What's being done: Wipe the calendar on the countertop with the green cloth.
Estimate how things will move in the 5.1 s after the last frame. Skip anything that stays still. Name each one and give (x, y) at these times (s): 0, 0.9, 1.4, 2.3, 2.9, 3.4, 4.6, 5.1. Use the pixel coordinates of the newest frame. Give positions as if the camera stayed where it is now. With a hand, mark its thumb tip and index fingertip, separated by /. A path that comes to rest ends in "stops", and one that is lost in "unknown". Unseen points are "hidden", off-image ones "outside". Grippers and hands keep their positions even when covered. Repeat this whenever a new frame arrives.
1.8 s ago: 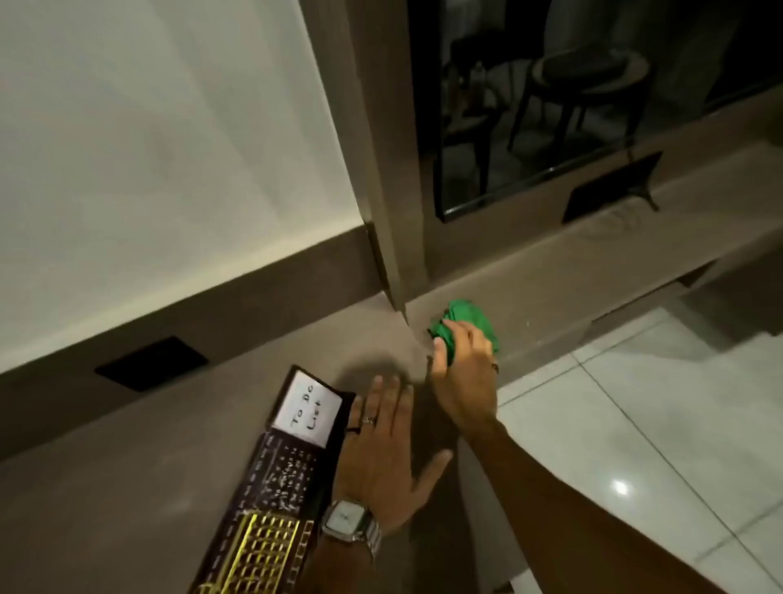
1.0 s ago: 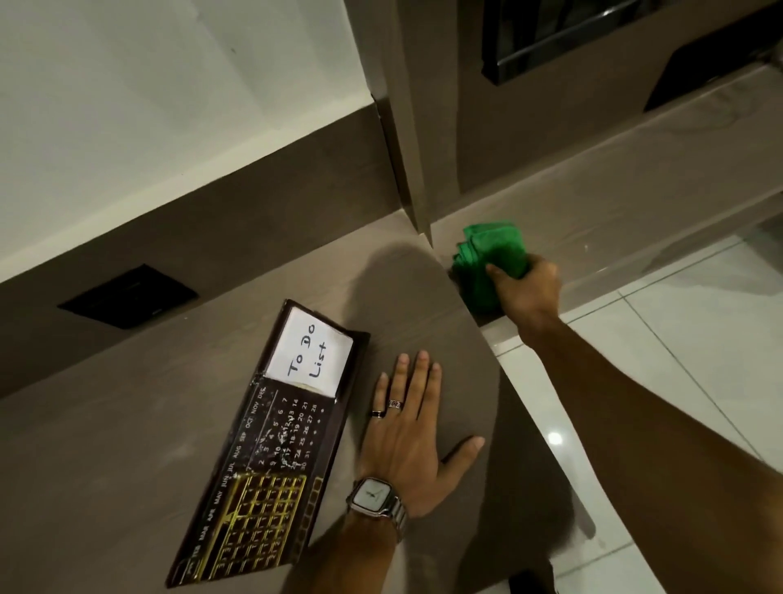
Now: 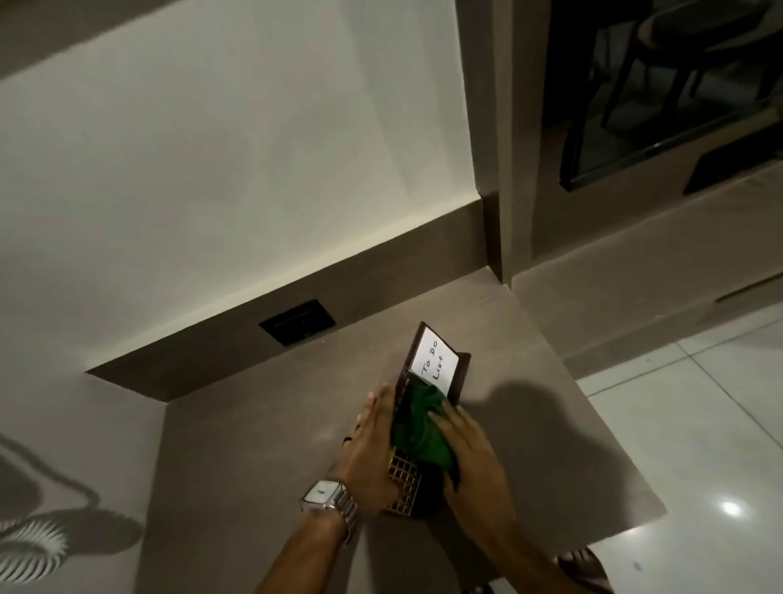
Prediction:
green cloth: (423, 424) (422, 414) (436, 426) (450, 440) (464, 392) (459, 403) (476, 341) (469, 363)
right hand: (444, 469)/(431, 410) (446, 439)/(413, 399) (448, 456)/(421, 408) (446, 497)/(428, 454) (469, 442)/(455, 396) (466, 460)/(455, 405) (478, 377)/(479, 331) (474, 405)/(467, 355)

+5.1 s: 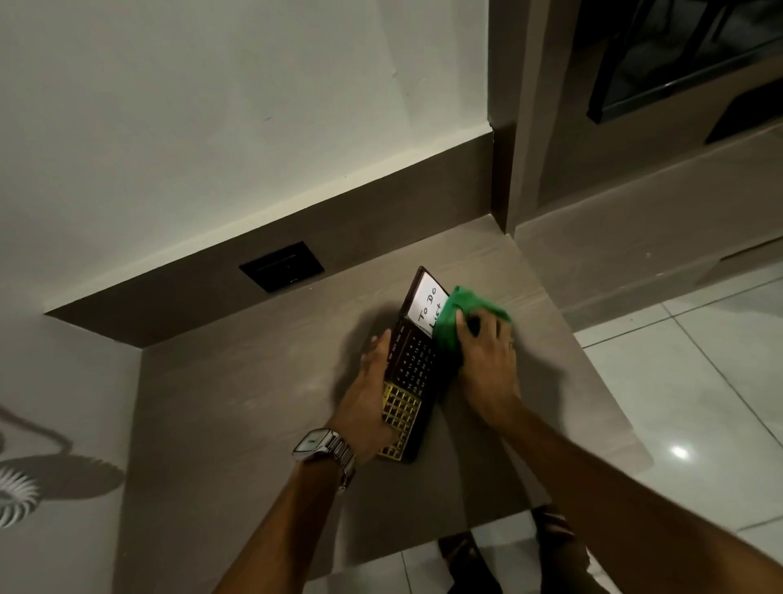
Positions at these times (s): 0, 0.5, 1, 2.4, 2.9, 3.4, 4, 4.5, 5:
green cloth: (467, 316) (430, 431) (416, 330) (413, 364) (424, 359) (415, 379) (391, 390) (388, 397) (392, 403)
brown and gold desk calendar with to-do note: (414, 365) (418, 359) (412, 372) (416, 364) (415, 365) (414, 363) (414, 360) (410, 347) (404, 354)
left hand: (400, 428)/(384, 325) (412, 423)/(388, 323) (391, 432)/(383, 349) (391, 429)/(379, 345) (392, 430)/(377, 345) (394, 426)/(385, 350) (399, 420)/(395, 376) (392, 448)/(386, 399) (403, 439)/(389, 389)
right hand: (470, 359)/(466, 308) (441, 492)/(426, 419) (428, 363)/(411, 315) (428, 411)/(406, 349) (447, 400)/(417, 347) (438, 421)/(408, 365) (416, 436)/(381, 388) (412, 437)/(386, 384) (412, 443)/(386, 393)

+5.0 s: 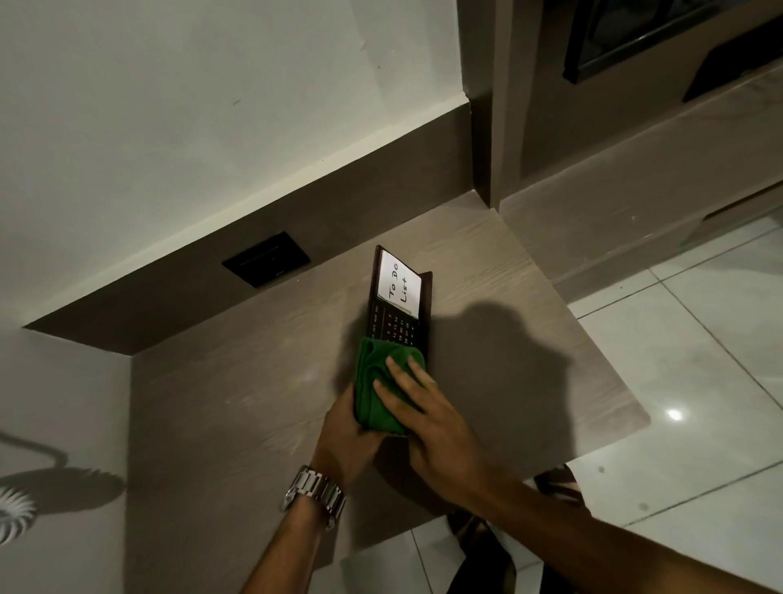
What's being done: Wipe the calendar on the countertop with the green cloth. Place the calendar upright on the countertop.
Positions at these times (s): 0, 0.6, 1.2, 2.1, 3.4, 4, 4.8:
green cloth: (388, 385) (423, 394) (431, 364) (435, 308) (543, 231) stops
left hand: (402, 419)/(384, 371) (386, 414)/(385, 376) (387, 412)/(392, 387) (389, 416)/(390, 387) (538, 338)/(500, 295) (522, 319)/(483, 274) (353, 364)/(320, 325)
right hand: (412, 422)/(381, 375) (446, 437)/(408, 393) (445, 399)/(416, 353) (449, 351)/(425, 306) (550, 269)/(542, 222) (508, 248)/(497, 222) (418, 252)/(418, 262)

